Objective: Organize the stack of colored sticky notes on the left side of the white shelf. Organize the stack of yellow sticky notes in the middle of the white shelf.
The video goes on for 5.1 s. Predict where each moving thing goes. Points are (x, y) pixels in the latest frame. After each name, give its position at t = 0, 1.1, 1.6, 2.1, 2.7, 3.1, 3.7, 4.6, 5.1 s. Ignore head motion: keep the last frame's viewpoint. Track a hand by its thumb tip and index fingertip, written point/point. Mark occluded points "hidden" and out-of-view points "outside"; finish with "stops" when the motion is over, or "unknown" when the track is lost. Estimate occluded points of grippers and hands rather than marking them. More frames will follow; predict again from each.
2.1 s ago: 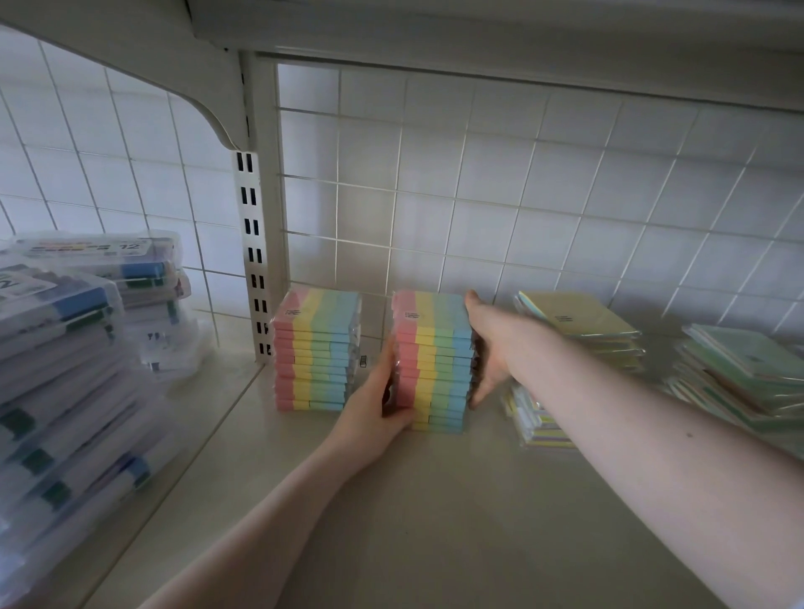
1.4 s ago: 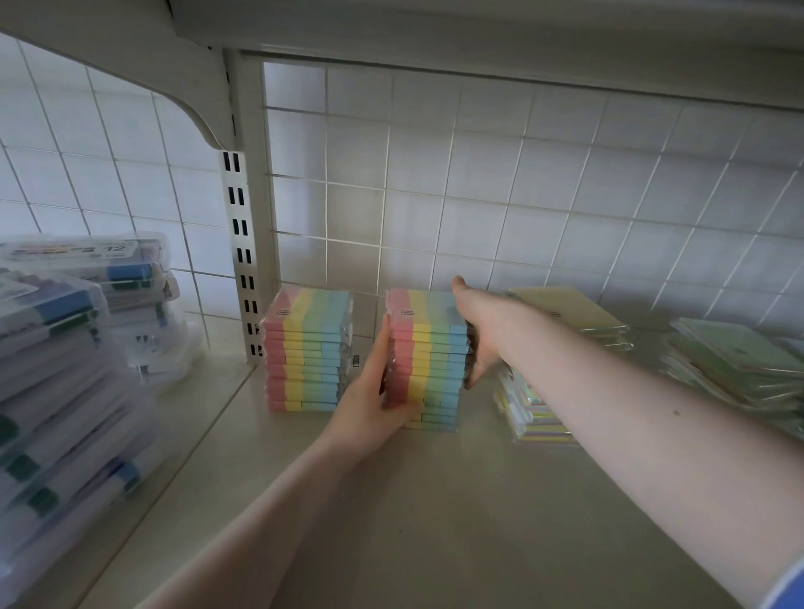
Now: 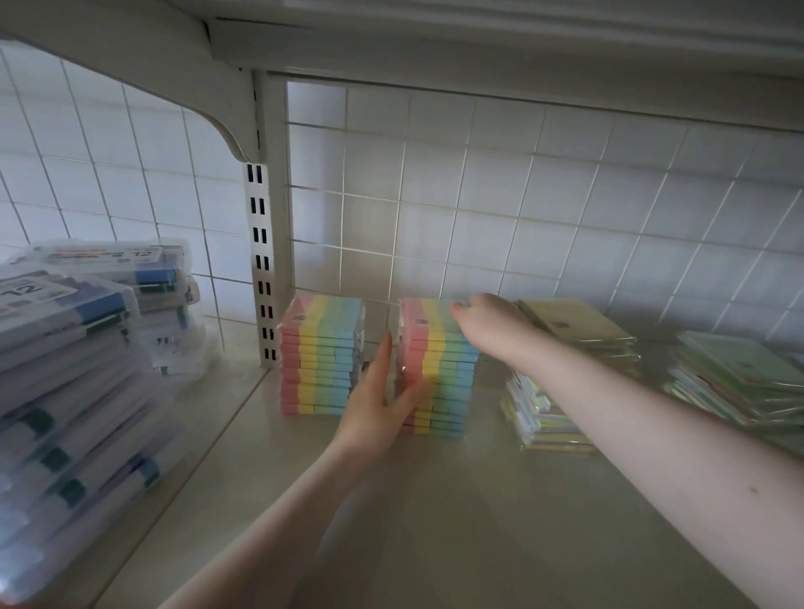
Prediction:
left hand: (433, 375)/(388, 325) (405, 373)/(395, 346) (422, 411)/(398, 354) (420, 417)/(386, 356) (467, 457)/(435, 402) (571, 437)/(512, 368) (625, 386)/(562, 324) (586, 375)/(561, 330) (591, 408)/(554, 337)
right hand: (462, 300)/(472, 331) (410, 353)/(410, 280) (419, 357)/(418, 279) (416, 328)/(430, 273) (612, 277)/(639, 309) (625, 289)/(620, 313) (608, 295)/(615, 339) (608, 286)/(593, 326) (602, 290)/(574, 327)

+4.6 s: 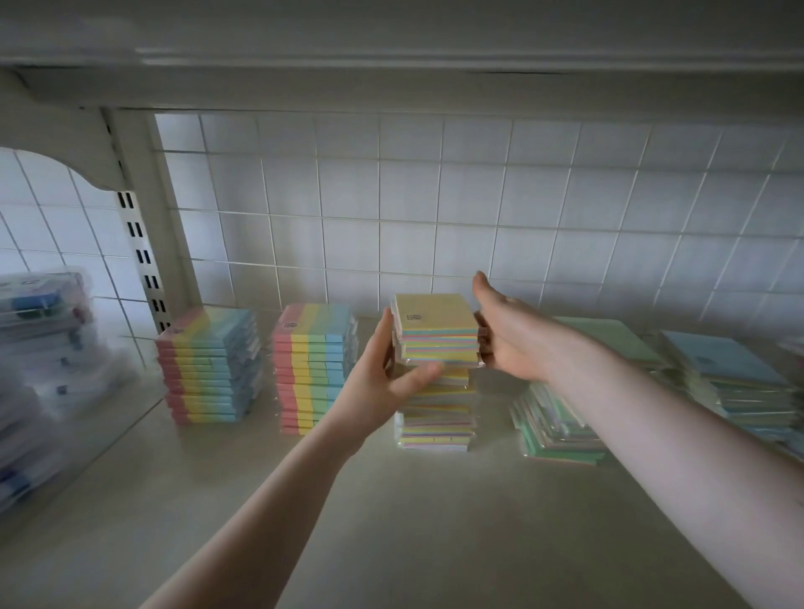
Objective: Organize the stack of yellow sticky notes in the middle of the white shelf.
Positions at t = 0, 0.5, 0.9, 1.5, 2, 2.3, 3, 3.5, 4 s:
left hand: (438, 366)/(425, 324) (444, 397)/(422, 332) (447, 385)/(425, 331) (449, 401)/(424, 339) (439, 358)/(419, 319) (434, 360)/(400, 308) (434, 354)/(403, 300) (448, 363)/(406, 297) (456, 354)/(416, 304)
right hand: (474, 279)/(458, 318) (471, 283)/(448, 321) (474, 283)/(453, 317) (476, 282)/(454, 319) (490, 283)/(466, 314) (487, 279)/(453, 318) (497, 278)/(463, 308) (491, 283)/(479, 319) (474, 273)/(451, 313)

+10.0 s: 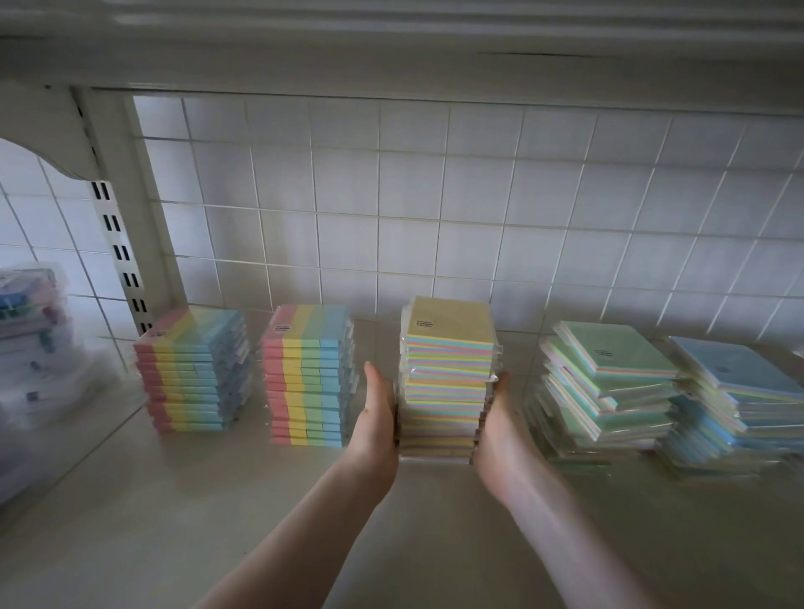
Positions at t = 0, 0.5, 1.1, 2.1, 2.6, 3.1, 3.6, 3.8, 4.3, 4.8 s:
left hand: (372, 358)/(426, 378) (376, 358)/(429, 373) (438, 448)/(428, 367) (444, 416)/(420, 349) (445, 415)/(415, 344) (451, 364)/(404, 293) (444, 351)/(411, 297) (452, 358)/(398, 295) (455, 417)/(405, 330) (425, 357)/(387, 313)
right hand: (501, 365)/(451, 384) (495, 364)/(444, 388) (496, 287)/(476, 306) (454, 294)/(445, 306) (453, 293)/(448, 308) (471, 278)/(452, 304) (469, 273)/(450, 298) (474, 268)/(455, 299) (517, 287)/(464, 333) (502, 303)/(451, 328)

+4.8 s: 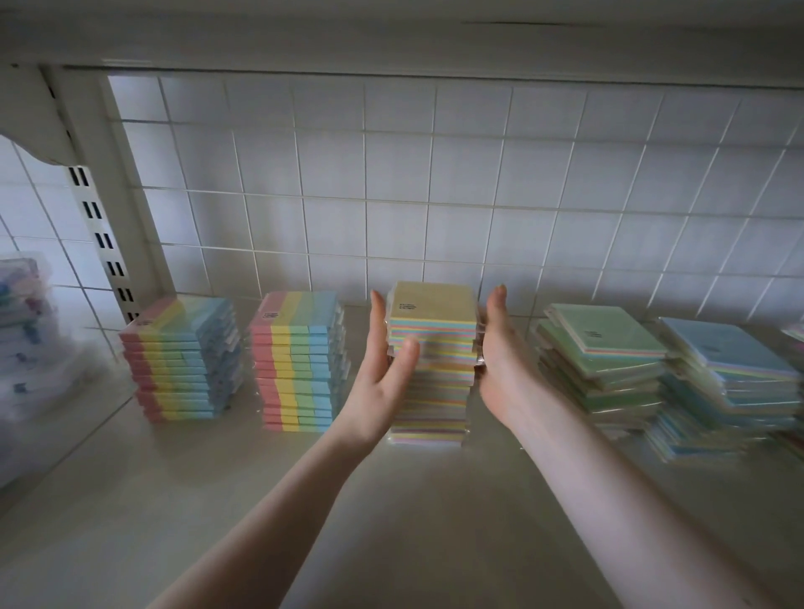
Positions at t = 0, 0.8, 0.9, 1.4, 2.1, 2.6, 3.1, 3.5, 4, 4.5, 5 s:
left hand: (414, 341)/(376, 298) (371, 344)/(415, 366) (370, 342)/(417, 361) (376, 333)/(410, 339) (379, 303)/(395, 288) (379, 296)/(397, 286) (374, 300)/(395, 286) (384, 297)/(397, 278) (365, 328)/(387, 327) (370, 343)/(426, 357) (416, 452)/(418, 366)
right hand: (493, 286)/(441, 313) (494, 354)/(440, 367) (495, 345)/(445, 366) (493, 348)/(445, 365) (496, 309)/(425, 339) (503, 296)/(462, 297) (510, 289)/(454, 301) (504, 283)/(473, 331) (522, 317)/(483, 331) (494, 344)/(443, 359) (499, 349)/(451, 367)

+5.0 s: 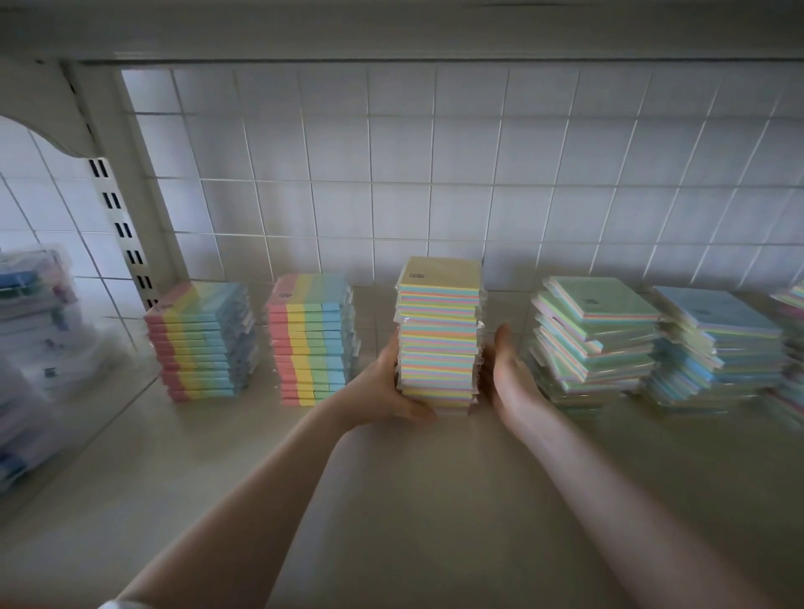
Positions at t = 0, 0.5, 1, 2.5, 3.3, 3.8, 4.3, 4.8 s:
left hand: (426, 422)/(425, 342) (435, 413)/(420, 345) (434, 415)/(413, 342) (437, 412)/(396, 352) (425, 445)/(397, 362) (424, 439)/(409, 365) (427, 378)/(382, 297) (438, 376)/(403, 292)
right hand: (502, 323)/(457, 343) (487, 325)/(460, 356) (486, 319)/(468, 369) (490, 336)/(472, 367) (466, 418)/(469, 371) (459, 414)/(458, 364) (469, 376)/(468, 306) (471, 368)/(460, 301)

